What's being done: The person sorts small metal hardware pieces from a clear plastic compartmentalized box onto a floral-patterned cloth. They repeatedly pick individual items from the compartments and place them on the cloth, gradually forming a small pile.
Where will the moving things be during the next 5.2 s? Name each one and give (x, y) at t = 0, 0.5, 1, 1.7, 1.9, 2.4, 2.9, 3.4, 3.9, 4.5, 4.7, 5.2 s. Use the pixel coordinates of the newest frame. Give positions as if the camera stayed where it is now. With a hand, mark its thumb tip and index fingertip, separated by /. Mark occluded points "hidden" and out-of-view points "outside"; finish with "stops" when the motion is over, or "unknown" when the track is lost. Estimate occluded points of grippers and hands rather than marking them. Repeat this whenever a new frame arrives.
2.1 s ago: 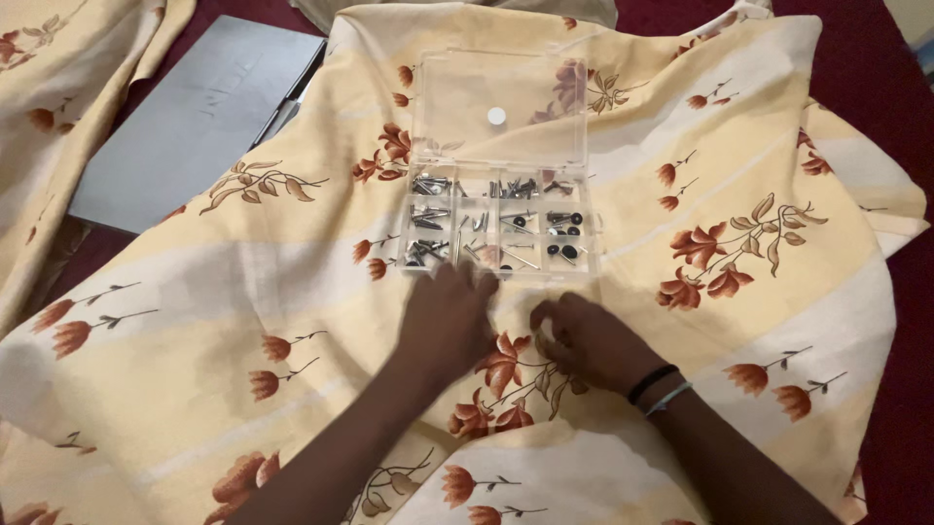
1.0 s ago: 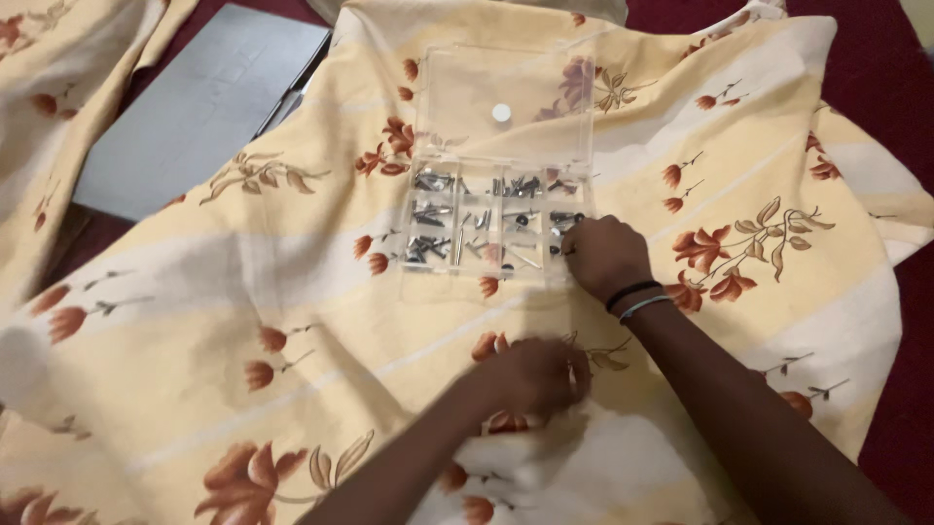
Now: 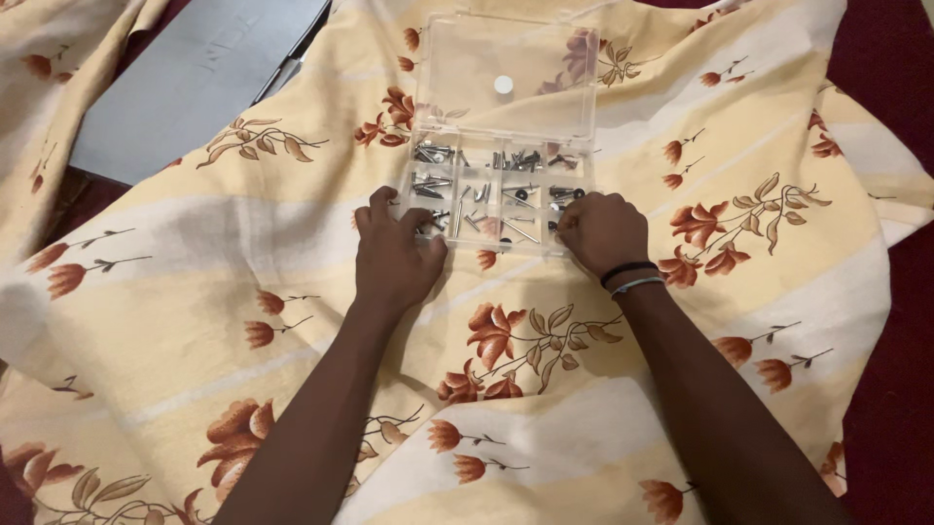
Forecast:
short silver screw: hidden hidden (516, 277) (527, 298) stops
black round washer: (567, 222) (567, 222) (567, 222) (567, 222) (567, 222) (570, 223) (572, 225) (574, 226) (559, 235) (554, 256) (532, 287) (517, 294)
left hand: (440, 244)/(429, 217) (424, 236)/(407, 197) (415, 246)/(406, 202) (426, 258)/(413, 210) stops
right hand: (564, 232)/(561, 232) (559, 215)/(563, 222) (527, 272)/(525, 275) (596, 224)/(593, 221) (582, 221)/(577, 214) (565, 235)/(576, 230) (572, 223)/(574, 221) (579, 216)/(580, 217) (581, 209)/(583, 207) (564, 249)/(557, 243) (540, 278)/(534, 275) (537, 261)/(536, 267)

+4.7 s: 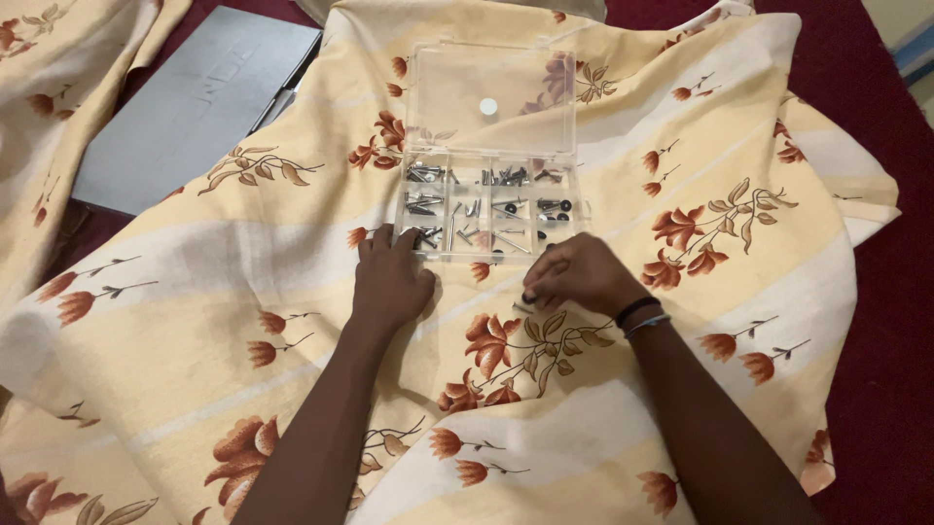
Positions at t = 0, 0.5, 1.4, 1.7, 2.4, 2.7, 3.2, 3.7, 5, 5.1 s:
right hand: (535, 289)/(530, 285) (533, 272)/(531, 278) (548, 251)/(556, 245) (555, 242)/(566, 243) (534, 287)/(528, 290) (529, 287)/(525, 288) (562, 237)/(558, 233) (559, 242)/(544, 235) (558, 233)/(576, 245) (552, 244)/(565, 254)

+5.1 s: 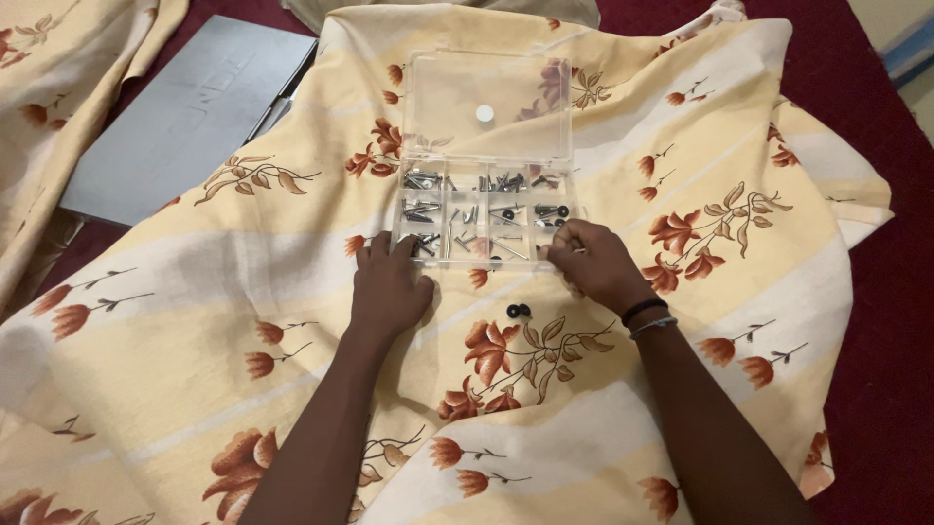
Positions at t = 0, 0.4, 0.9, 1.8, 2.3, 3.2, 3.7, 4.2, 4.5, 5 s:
small silver screw: hidden hidden hidden hidden (531, 261) (508, 295) stops
right hand: (550, 250)/(563, 259) (581, 227)/(572, 227) (571, 242)/(577, 236) (569, 248)/(569, 245) (546, 259)/(534, 258) (536, 279)/(532, 276) (563, 239)/(559, 234) (562, 261)/(543, 255) (556, 259)/(546, 257) (543, 272)/(546, 264)

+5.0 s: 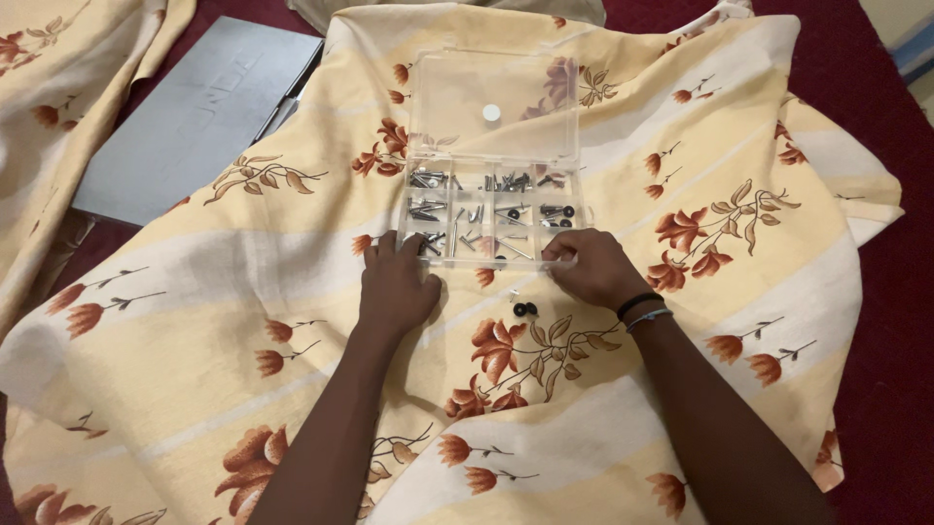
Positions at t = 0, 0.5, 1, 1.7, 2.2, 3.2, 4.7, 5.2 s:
black round washer: (545, 246) (545, 246) (545, 246) (545, 246) (545, 246) hidden (529, 287) (524, 305)
tiny silver screw: hidden hidden (544, 257) (512, 293) (505, 306) stops
right hand: (549, 270)/(552, 262) (548, 267)/(542, 255) (554, 253)/(548, 250) (525, 284)/(520, 283) (577, 239)/(562, 232) (567, 258)/(550, 241) (539, 281)/(539, 268) (542, 280)/(548, 271)

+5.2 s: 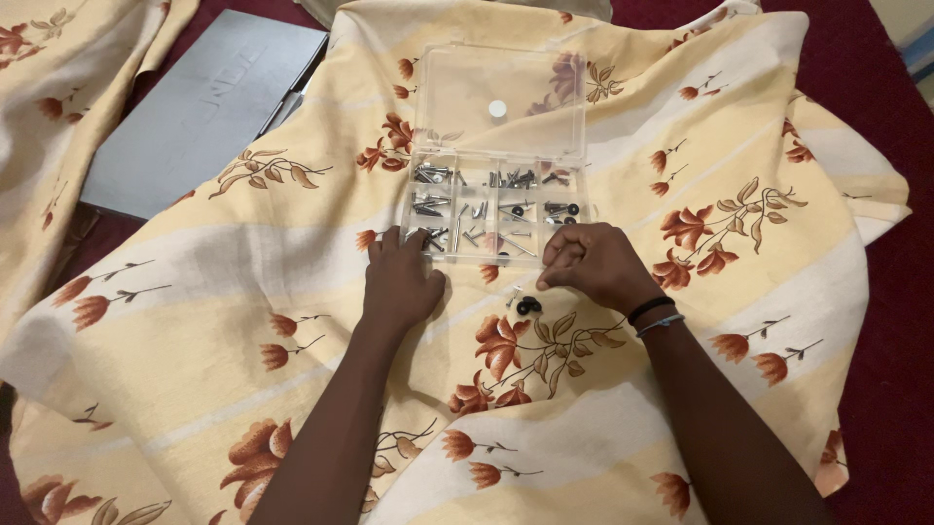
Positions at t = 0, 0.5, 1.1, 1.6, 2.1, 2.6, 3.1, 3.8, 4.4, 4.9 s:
long silver nail: (518, 246) hidden hidden hidden (512, 257) (520, 238) (522, 271) (517, 284) (517, 297) (517, 297)
right hand: (547, 277)/(552, 268) (522, 264)/(522, 236) (527, 267)/(518, 257) (533, 266)/(517, 256) (519, 263)/(523, 259) (544, 236)/(534, 241) (531, 274)/(527, 266) (527, 282)/(521, 280) (529, 271)/(524, 269) (512, 276)/(509, 237)

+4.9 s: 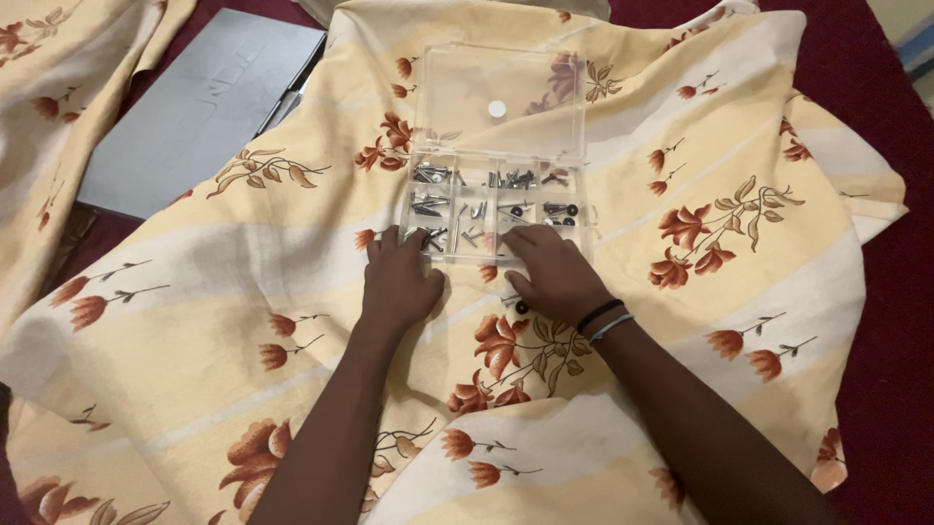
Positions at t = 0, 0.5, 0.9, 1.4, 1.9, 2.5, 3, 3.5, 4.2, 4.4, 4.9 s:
thin silver nail: hidden hidden hidden hidden (526, 260) (518, 283) (518, 290) stops
right hand: (511, 276)/(508, 237) (522, 266)/(512, 255) (535, 272)/(527, 255) (536, 265)/(527, 259) (538, 257)/(528, 255) (532, 275)/(530, 275) (524, 286)/(521, 281) (522, 285)/(517, 279) (575, 270)/(571, 258) (579, 269)/(577, 255) (545, 263)/(549, 251)

